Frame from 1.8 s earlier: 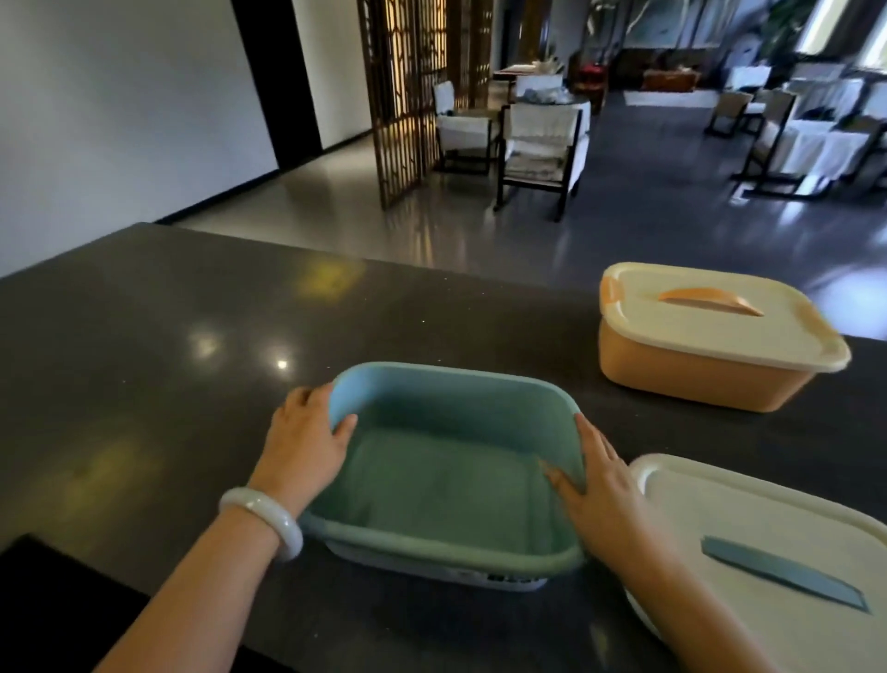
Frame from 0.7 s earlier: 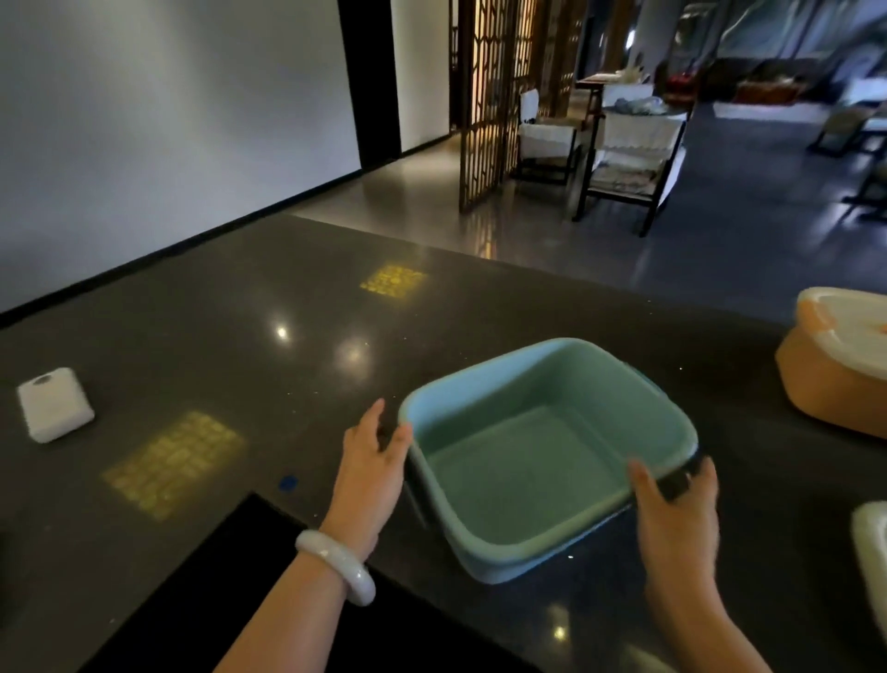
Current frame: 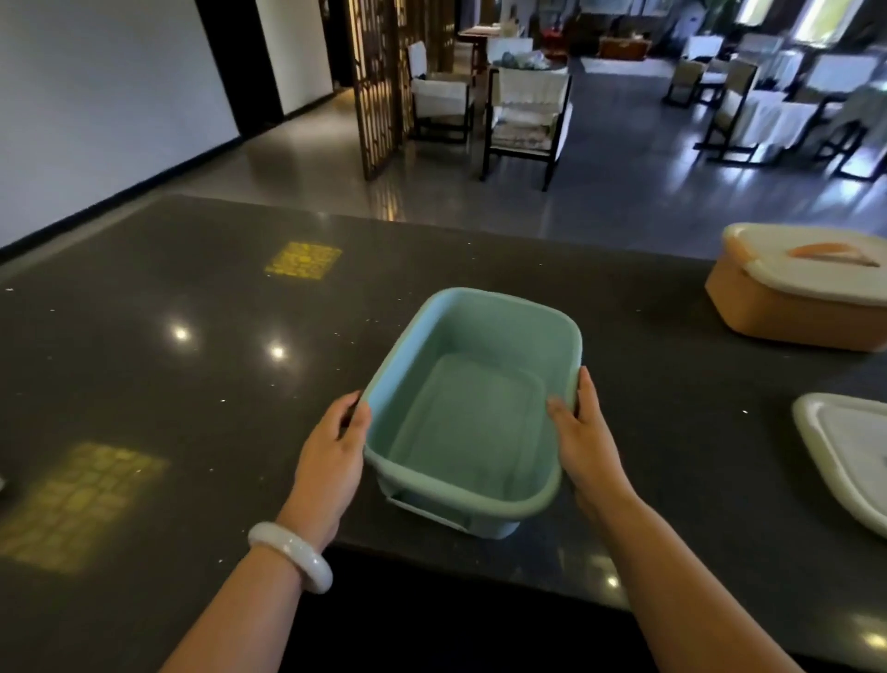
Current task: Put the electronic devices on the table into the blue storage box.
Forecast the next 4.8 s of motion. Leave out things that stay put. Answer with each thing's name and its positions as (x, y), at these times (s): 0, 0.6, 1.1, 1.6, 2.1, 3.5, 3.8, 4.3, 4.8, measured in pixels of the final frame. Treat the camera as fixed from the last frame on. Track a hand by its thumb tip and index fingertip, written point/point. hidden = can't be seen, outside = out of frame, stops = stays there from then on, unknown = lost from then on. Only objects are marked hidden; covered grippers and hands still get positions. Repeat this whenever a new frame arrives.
blue storage box: (471, 409) (434, 397) (447, 407) stops
white power bank: outside outside outside outside outside (58, 552) (108, 437) (416, 338) (419, 404)
white power bank: hidden outside outside outside outside outside outside (272, 417) (322, 401)
left hand: (362, 401)/(366, 389) (329, 408)/(326, 386) (255, 442)/(248, 427) outside outside outside (20, 584)/outside (327, 401)/(267, 385) (367, 392)/(309, 376)
right hand: (550, 395)/(583, 361) (498, 367)/(522, 329) (447, 275)/(459, 256) outside outside (47, 582)/(70, 491) (97, 476)/(125, 373) (401, 369)/(421, 284) (416, 430)/(402, 369)

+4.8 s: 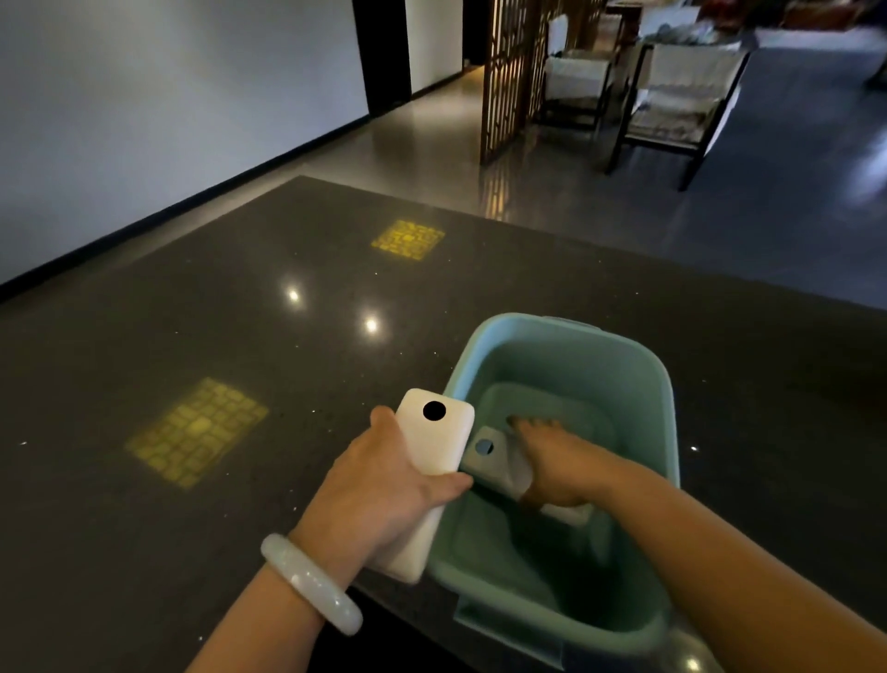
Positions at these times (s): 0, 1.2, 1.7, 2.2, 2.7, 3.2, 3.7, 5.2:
white power bank: (524, 475) (513, 549) (510, 559) (511, 561) (513, 561) (513, 561) hidden hidden
white power bank: (419, 482) (418, 483) (419, 484) (419, 483) (418, 454) (493, 449) (524, 552) (523, 555)
left hand: (471, 472)/(406, 432) (471, 473)/(408, 430) (472, 472)/(409, 428) (469, 471)/(409, 429) (473, 439)/(402, 393) (425, 406)/(425, 396) (423, 431)/(433, 410) (423, 433)/(430, 410)
right hand: (515, 504)/(507, 418) (510, 563)/(481, 492) (511, 569)/(473, 496) (510, 573)/(470, 499) (477, 452)/(459, 432) (506, 440)/(482, 409) (528, 534)/(497, 503) (506, 534)/(473, 495)

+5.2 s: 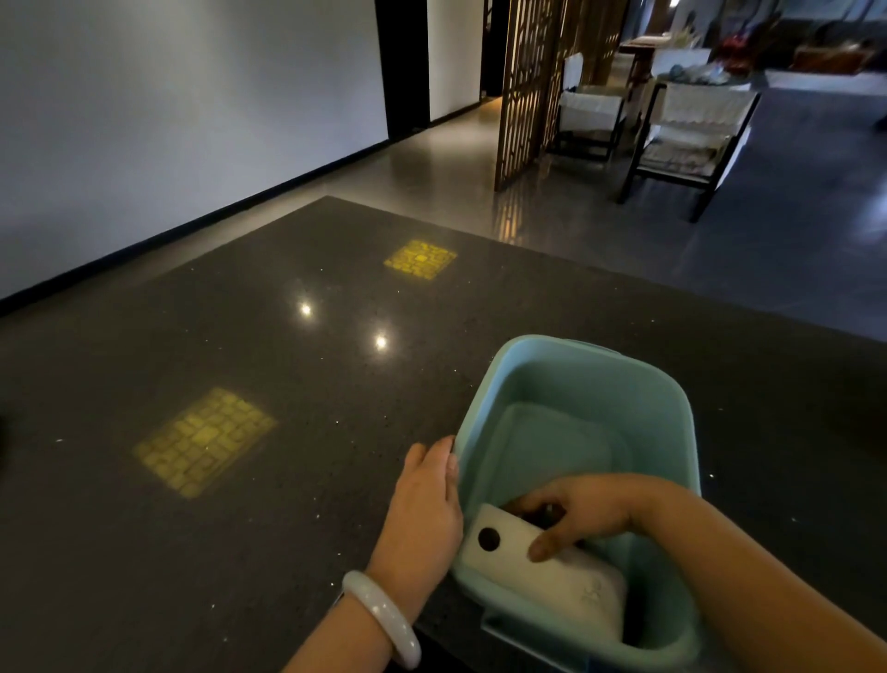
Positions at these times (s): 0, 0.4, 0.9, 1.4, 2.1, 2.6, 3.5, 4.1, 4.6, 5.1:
black power bank with strap: hidden hidden hidden outside outside outside (64, 495) (278, 397) (559, 407) (533, 473)
black power bank with strap: hidden hidden hidden outside outside outside outside (143, 514) (393, 455) (434, 459)
left hand: (450, 446)/(455, 424) (449, 445)/(454, 424) (451, 447)/(456, 426) (444, 454)/(448, 442) outside outside outside (144, 530)/(78, 484) (421, 480)/(366, 402) (465, 480)/(412, 403)
right hand: (527, 551)/(493, 511) (529, 549)/(495, 507) (528, 550)/(494, 513) (490, 442)/(482, 433) (39, 593)/(78, 548) outside (5, 546)/(45, 457) (230, 439)/(264, 345) (535, 439)/(550, 357) (536, 503)/(525, 438)

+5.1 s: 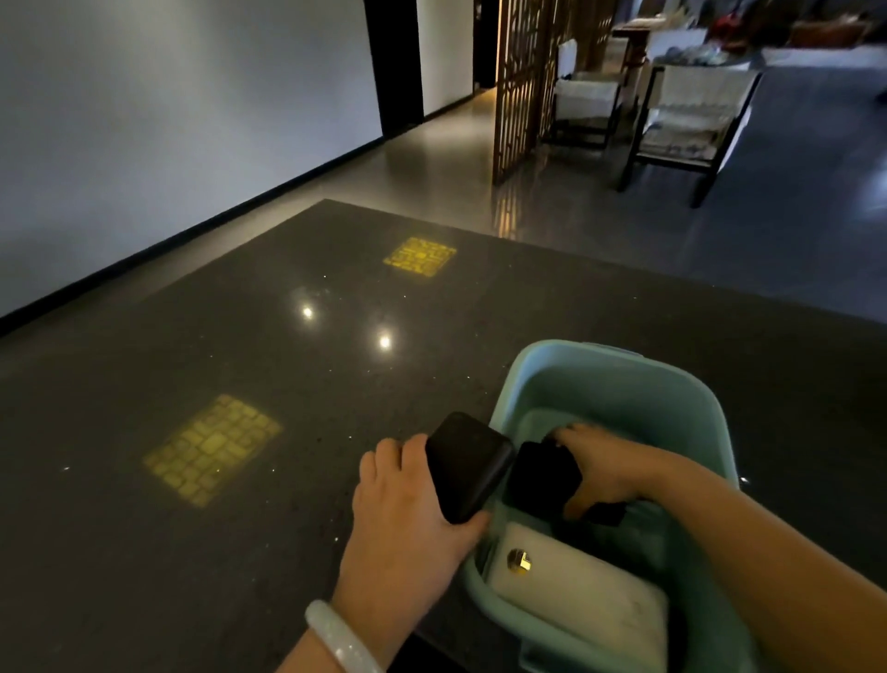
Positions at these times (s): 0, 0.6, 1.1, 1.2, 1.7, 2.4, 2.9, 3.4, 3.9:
black power bank with strap: (557, 484) (550, 501) (549, 507) (548, 507) (560, 515) (560, 515) (560, 515) hidden hidden
black power bank with strap: (455, 476) (451, 472) (446, 471) (445, 471) (469, 454) (556, 449) (571, 430) (546, 488) (548, 500)
left hand: (492, 503)/(432, 421) (491, 506)/(428, 423) (487, 506)/(422, 425) (487, 506)/(422, 424) (514, 489)/(448, 404) (549, 437)/(531, 417) (497, 425)/(487, 398) (491, 438)/(505, 453) (490, 439)/(501, 447)
right hand: (563, 518)/(547, 447) (552, 516)/(524, 449) (550, 524)/(521, 456) (550, 525)/(521, 455) (540, 457)/(519, 435) (580, 418)/(573, 397) (573, 471)/(574, 417) (546, 505)/(542, 456) (556, 503)/(534, 467)

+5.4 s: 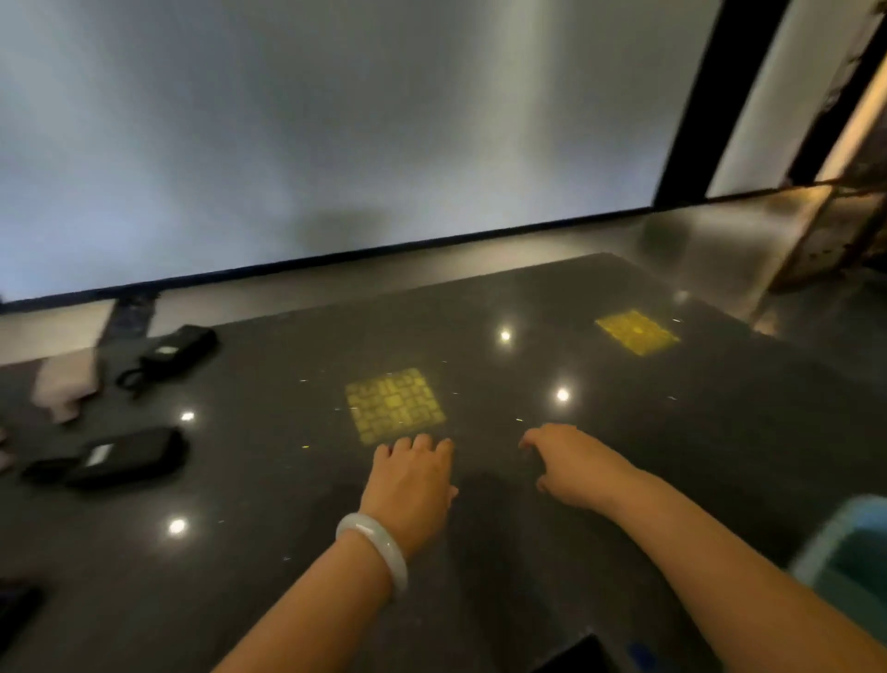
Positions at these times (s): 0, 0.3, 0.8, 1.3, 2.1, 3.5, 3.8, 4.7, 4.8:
black power bank with strap: (177, 351) (177, 351) (177, 351) (177, 351) (179, 363) (310, 456) (394, 434) outside outside
black power bank with strap: (130, 457) (130, 457) (130, 457) (123, 454) (125, 449) (176, 500) (274, 471) (815, 549) (820, 559)
left hand: (458, 478)/(450, 432) (276, 497)/(266, 459) (137, 491)/(117, 437) (159, 457)/(124, 418) (163, 445)/(113, 415) (211, 497)/(157, 478) (309, 476)/(265, 451) outside/(798, 501) outside/(804, 513)
right hand: (541, 474)/(519, 446) (376, 458)/(354, 444) (220, 459)/(223, 427) (200, 414)/(203, 374) (169, 391)/(151, 355) (306, 487)/(338, 432) (395, 468)/(416, 407) outside outside

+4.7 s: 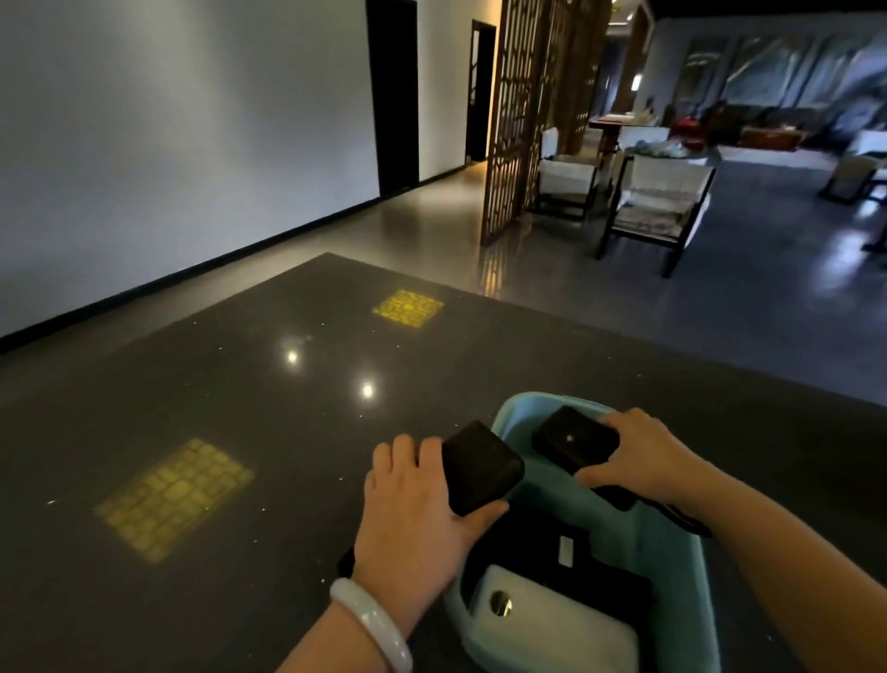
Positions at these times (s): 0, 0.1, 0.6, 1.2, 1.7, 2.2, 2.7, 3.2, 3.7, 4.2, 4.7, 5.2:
black power bank with strap: (588, 452) (586, 459) (557, 475) (561, 485) (627, 479) (627, 479) (627, 479) hidden hidden hidden hidden hidden
black power bank with strap: (463, 479) (474, 482) (478, 485) (475, 483) (489, 467) (536, 472) (542, 443) (555, 468) (549, 482) stops
left hand: (509, 506)/(452, 442) (518, 507)/(461, 447) (519, 515)/(463, 445) (515, 515)/(451, 446) (531, 489)/(464, 437) (522, 433)/(514, 436) (536, 452)/(516, 436) (490, 468)/(495, 444) (484, 468)/(488, 443) (482, 470)/(481, 444) (481, 470)/(480, 445) (420, 505)/(410, 463)
right hand: (572, 481)/(588, 445) (575, 488)/(585, 457) (544, 506)/(531, 463) (548, 509)/(530, 477) (538, 433)/(516, 433) (556, 442)/(528, 417) (528, 489)/(525, 423) (552, 498)/(530, 444) (538, 475)/(522, 458) (538, 481)/(519, 459) (536, 483)/(517, 459) (468, 438)/(448, 412)

